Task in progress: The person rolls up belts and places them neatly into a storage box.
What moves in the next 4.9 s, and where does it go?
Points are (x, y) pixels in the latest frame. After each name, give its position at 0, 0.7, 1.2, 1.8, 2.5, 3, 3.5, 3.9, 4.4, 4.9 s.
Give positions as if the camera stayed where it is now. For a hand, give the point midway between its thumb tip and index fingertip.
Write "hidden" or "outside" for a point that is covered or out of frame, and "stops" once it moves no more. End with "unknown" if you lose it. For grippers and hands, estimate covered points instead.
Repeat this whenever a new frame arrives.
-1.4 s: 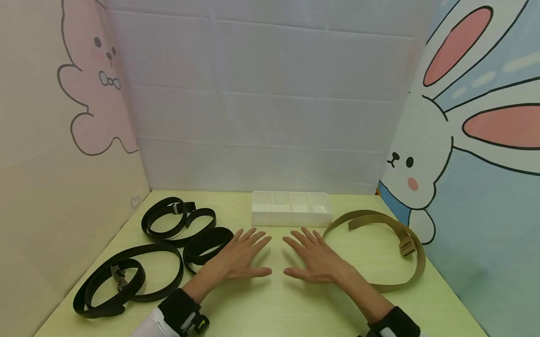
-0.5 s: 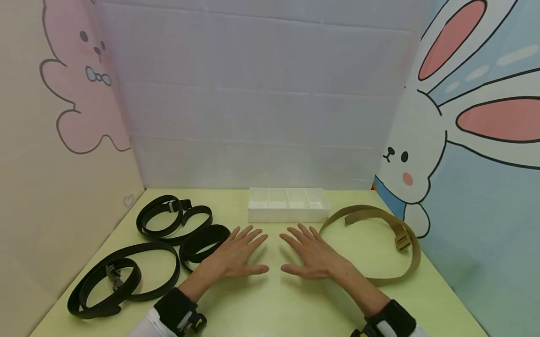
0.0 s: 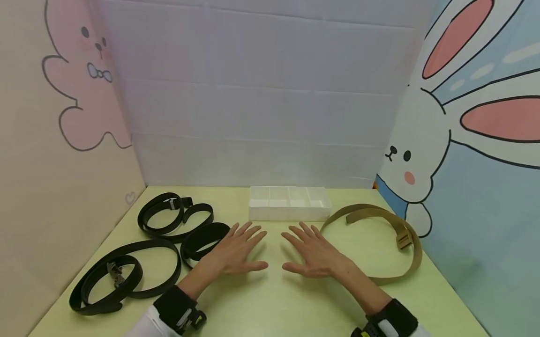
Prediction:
black belt with silver buckle: (203, 241) (203, 241) (205, 247) (217, 247) (254, 247) (253, 240) (246, 232) (263, 231) (273, 239) (279, 244)
left hand: (265, 247) (216, 238) (206, 250) (212, 255) (240, 247) (228, 232) (223, 220) (250, 219) (267, 232) (278, 231)
right hand: (282, 249) (251, 253) (228, 258) (237, 257) (279, 258) (282, 255) (277, 248) (295, 243) (305, 224) (307, 239)

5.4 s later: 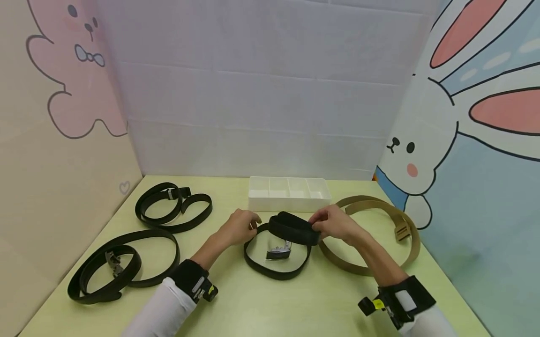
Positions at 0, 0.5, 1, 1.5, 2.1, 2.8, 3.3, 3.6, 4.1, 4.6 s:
black belt with silver buckle: (281, 243) (274, 257) (273, 257) (265, 274) (266, 274) (270, 272) (267, 268) (267, 270) (266, 273) (264, 276)
left hand: (257, 228) (248, 255) (273, 258) (240, 269) (255, 250) (273, 236) (257, 230) (249, 232) stops
right hand: (310, 226) (303, 224) (305, 223) (288, 236) (283, 232) (290, 231) (296, 230) (300, 232) (303, 238) (298, 244)

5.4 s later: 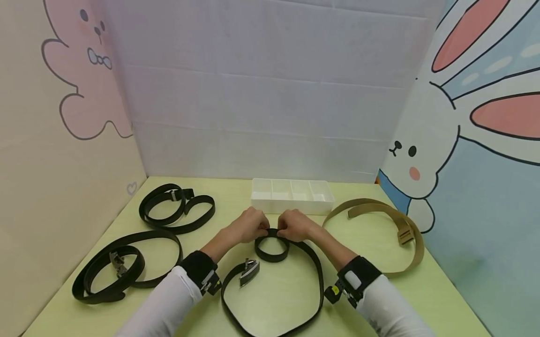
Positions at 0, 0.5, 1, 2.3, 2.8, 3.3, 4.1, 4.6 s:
black belt with silver buckle: (273, 277) (271, 277) (272, 278) (275, 270) (272, 267) (272, 261) (269, 259) (268, 256)
left hand: (266, 233) (243, 256) (225, 265) (254, 243) (233, 261) (252, 238) (233, 262) (241, 245)
right hand: (278, 234) (288, 230) (298, 233) (281, 249) (282, 248) (277, 252) (280, 249) (273, 255)

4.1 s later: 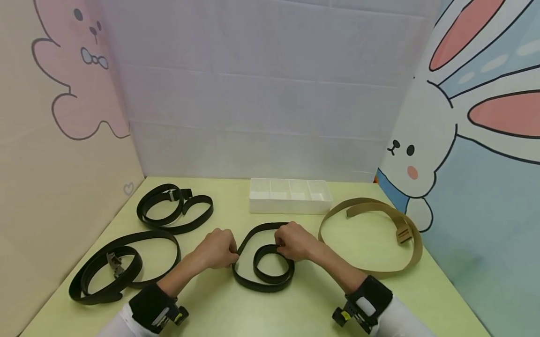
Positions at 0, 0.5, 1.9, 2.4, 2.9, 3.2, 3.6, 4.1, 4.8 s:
black belt with silver buckle: (267, 259) (267, 256) (269, 266) (261, 252) (259, 247) (260, 248) (260, 254) (256, 256) (252, 256)
left hand: (231, 262) (239, 245) (256, 246) (243, 237) (242, 232) (246, 233) (249, 233) (251, 233) (256, 237)
right hand: (278, 249) (271, 255) (266, 245) (292, 262) (284, 269) (255, 274) (276, 262) (274, 268) (257, 270)

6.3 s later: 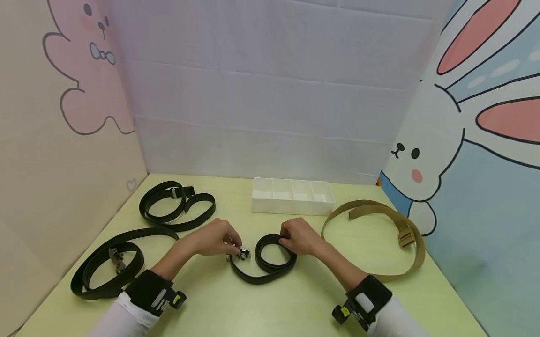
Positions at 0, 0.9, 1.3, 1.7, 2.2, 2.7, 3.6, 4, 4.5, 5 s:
black belt with silver buckle: (267, 259) (256, 264) (256, 265) (255, 264) (256, 264) (256, 263) (257, 264) (262, 262) (265, 249) (273, 242)
left hand: (240, 251) (264, 236) (264, 236) (241, 245) (236, 248) (249, 244) (252, 250) (258, 246) (260, 229) (267, 225)
right hand: (279, 241) (267, 255) (267, 254) (267, 254) (266, 254) (268, 252) (269, 232) (271, 235) (276, 231) (281, 229)

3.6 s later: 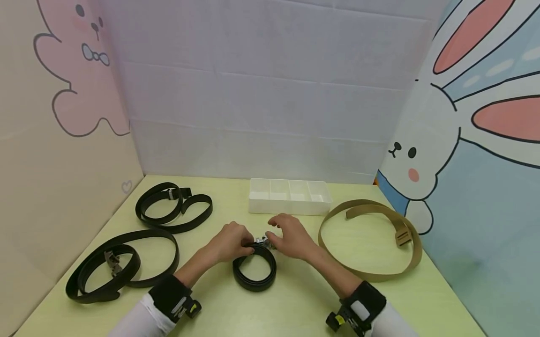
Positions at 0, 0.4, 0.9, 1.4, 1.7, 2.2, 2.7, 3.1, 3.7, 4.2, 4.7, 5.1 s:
black belt with silver buckle: (255, 265) (259, 263) (262, 250) (270, 242) (277, 230) (309, 194) (322, 179) (323, 181) (320, 192) (321, 191) (320, 183) (321, 186)
left hand: (249, 251) (255, 246) (257, 230) (264, 226) (273, 214) (304, 192) (321, 181) (323, 182) (319, 193) (320, 194) (318, 187) (318, 189)
right hand: (266, 232) (268, 235) (273, 231) (278, 230) (286, 223) (315, 194) (328, 180) (329, 181) (324, 189) stops

